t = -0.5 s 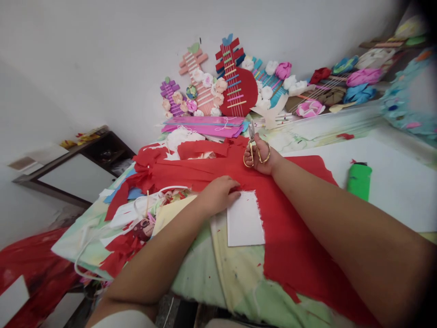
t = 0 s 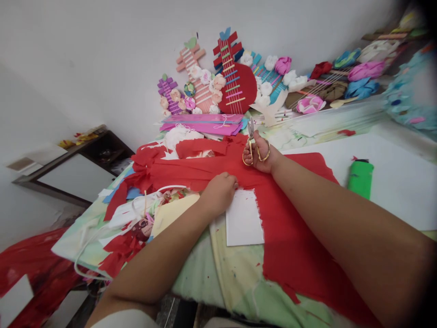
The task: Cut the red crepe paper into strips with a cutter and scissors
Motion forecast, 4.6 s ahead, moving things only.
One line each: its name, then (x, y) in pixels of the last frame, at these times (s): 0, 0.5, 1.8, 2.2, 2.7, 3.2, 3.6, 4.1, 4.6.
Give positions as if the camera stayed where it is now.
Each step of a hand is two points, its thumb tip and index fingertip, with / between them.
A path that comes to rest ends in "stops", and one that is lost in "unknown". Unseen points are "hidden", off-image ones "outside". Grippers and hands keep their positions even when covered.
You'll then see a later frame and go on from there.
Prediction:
gold-handled scissors: (253, 144) (253, 142) (279, 177) (269, 180) (260, 185) (268, 176) (272, 174) (244, 160) (256, 175)
large red crepe paper sheet: (273, 193) (273, 193) (273, 193) (273, 193) (269, 199) (268, 198) (268, 198) (268, 198) (266, 202)
left hand: (236, 184)/(234, 190) (237, 186)/(237, 189) (238, 191)/(237, 195) (235, 186)/(235, 189) (236, 187)/(236, 189) (195, 172)/(195, 176) (190, 187)/(187, 190) (230, 187)/(230, 189) (229, 186)/(229, 188)
right hand: (256, 129)/(251, 146) (256, 127)/(251, 146) (289, 187)/(290, 176) (276, 188)/(280, 178) (275, 184)/(275, 189) (272, 189)/(282, 174) (270, 187)/(292, 178) (235, 172)/(251, 166) (250, 188)/(266, 180)

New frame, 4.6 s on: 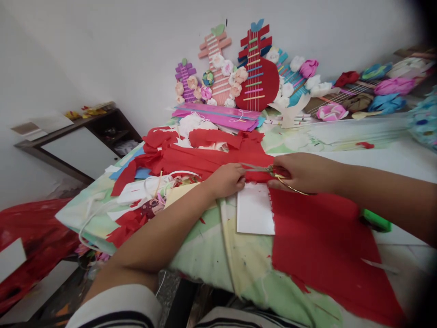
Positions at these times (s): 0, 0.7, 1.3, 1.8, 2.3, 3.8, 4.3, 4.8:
gold-handled scissors: (274, 172) (277, 188) (270, 187) (269, 186) (276, 185) (308, 156) (313, 159) (320, 162)
large red crepe paper sheet: (287, 199) (285, 210) (283, 212) (278, 207) (280, 207) (287, 191) stops
left hand: (243, 180)/(242, 182) (242, 179)/(242, 182) (243, 178)/(242, 182) (241, 177)/(241, 181) (238, 172)/(239, 173) (238, 167)/(238, 173) (247, 181)/(247, 182) (248, 176)/(247, 178)
right hand: (268, 184)/(283, 179) (272, 199)/(298, 197) (266, 199)/(286, 193) (263, 198)/(284, 194) (276, 199)/(296, 189) (294, 153)/(320, 173) (302, 153)/(322, 175) (305, 166)/(328, 180)

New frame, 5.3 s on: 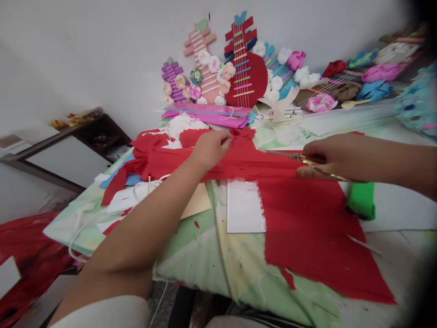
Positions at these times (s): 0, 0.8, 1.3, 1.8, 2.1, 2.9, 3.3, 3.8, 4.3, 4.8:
gold-handled scissors: (307, 161) (272, 158) (274, 160) (275, 159) (274, 159) (278, 159) (280, 173) (284, 179) stops
left hand: (226, 143)/(230, 144) (250, 180)/(249, 183) (252, 179)/(251, 183) (252, 176)/(249, 181) (252, 175)/(251, 179) (248, 179)/(248, 183) (247, 178)/(247, 181) (247, 175)/(248, 179) stops
right hand: (293, 175)/(318, 172) (267, 171)/(279, 170) (265, 169)/(280, 173) (264, 169)/(280, 171) (264, 168)/(281, 171) (266, 164)/(278, 171) (275, 184)/(292, 181) (284, 192)/(301, 185) (287, 186)/(298, 186) (286, 185)/(298, 186)

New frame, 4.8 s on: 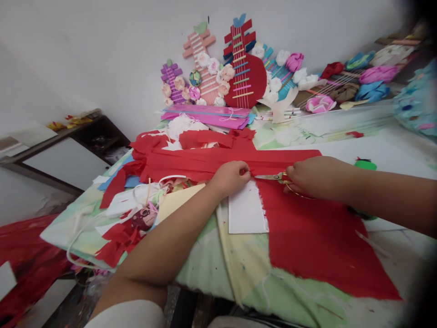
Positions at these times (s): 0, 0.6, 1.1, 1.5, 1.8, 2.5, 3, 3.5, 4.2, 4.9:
gold-handled scissors: (283, 179) (283, 178) (271, 177) (272, 175) (279, 175) (270, 174) (322, 171) (401, 165) (351, 193) (294, 183)
large red crepe paper sheet: (278, 194) (276, 194) (276, 200) (275, 197) (278, 196) (280, 196) (285, 179) (285, 179) (282, 169) (275, 162)
left hand: (247, 174)/(249, 177) (244, 172)/(246, 175) (247, 172)/(250, 176) (246, 171)/(250, 174) (245, 167)/(246, 171) (238, 156)/(238, 160) (226, 121)/(227, 125) (239, 148)/(236, 143) (239, 156)/(237, 150) (236, 146)/(240, 144)
right hand: (287, 185)/(298, 186) (281, 191)/(301, 185) (268, 191)/(286, 183) (273, 187)/(288, 183) (279, 190)/(295, 180) (271, 185)/(286, 181) unknown

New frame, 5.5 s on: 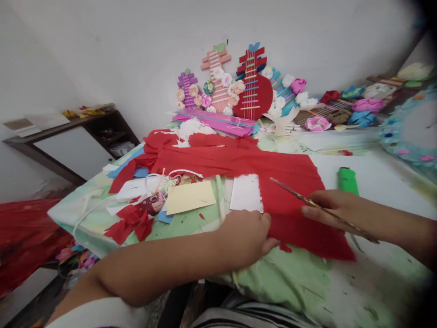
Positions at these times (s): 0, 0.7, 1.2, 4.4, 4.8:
gold-handled scissors: (315, 205) (381, 205) (316, 240) (272, 205) (272, 207)
large red crepe paper sheet: (273, 178) (281, 179) (285, 178) (278, 185) (277, 183)
left hand: (277, 241)/(262, 224) (270, 216)/(266, 218) (267, 178)/(266, 182) (266, 170)/(266, 173) (264, 165)/(264, 169)
right hand: (297, 211)/(317, 219) (376, 214)/(362, 227) (310, 259)/(335, 259) (254, 212)/(274, 209) (255, 208)/(278, 209)

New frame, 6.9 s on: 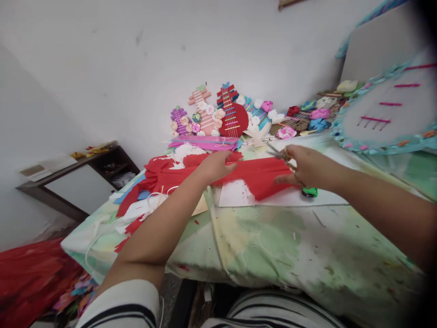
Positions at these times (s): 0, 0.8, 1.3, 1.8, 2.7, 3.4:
gold-handled scissors: (285, 158) (263, 202) (274, 180) (285, 169) (283, 129) (252, 180)
large red crepe paper sheet: (251, 173) (253, 178) (252, 172) (258, 169) (252, 146) (246, 176)
left hand: (235, 165)/(233, 157) (232, 167)/(232, 169) (243, 177)/(245, 176) (243, 175)/(248, 175) (237, 159)/(237, 161) (236, 165)/(236, 167)
right hand: (274, 178)/(281, 161) (271, 207)/(271, 204) (271, 189)/(277, 186) (271, 177)/(281, 174) (266, 145)/(275, 142) (249, 183)/(255, 185)

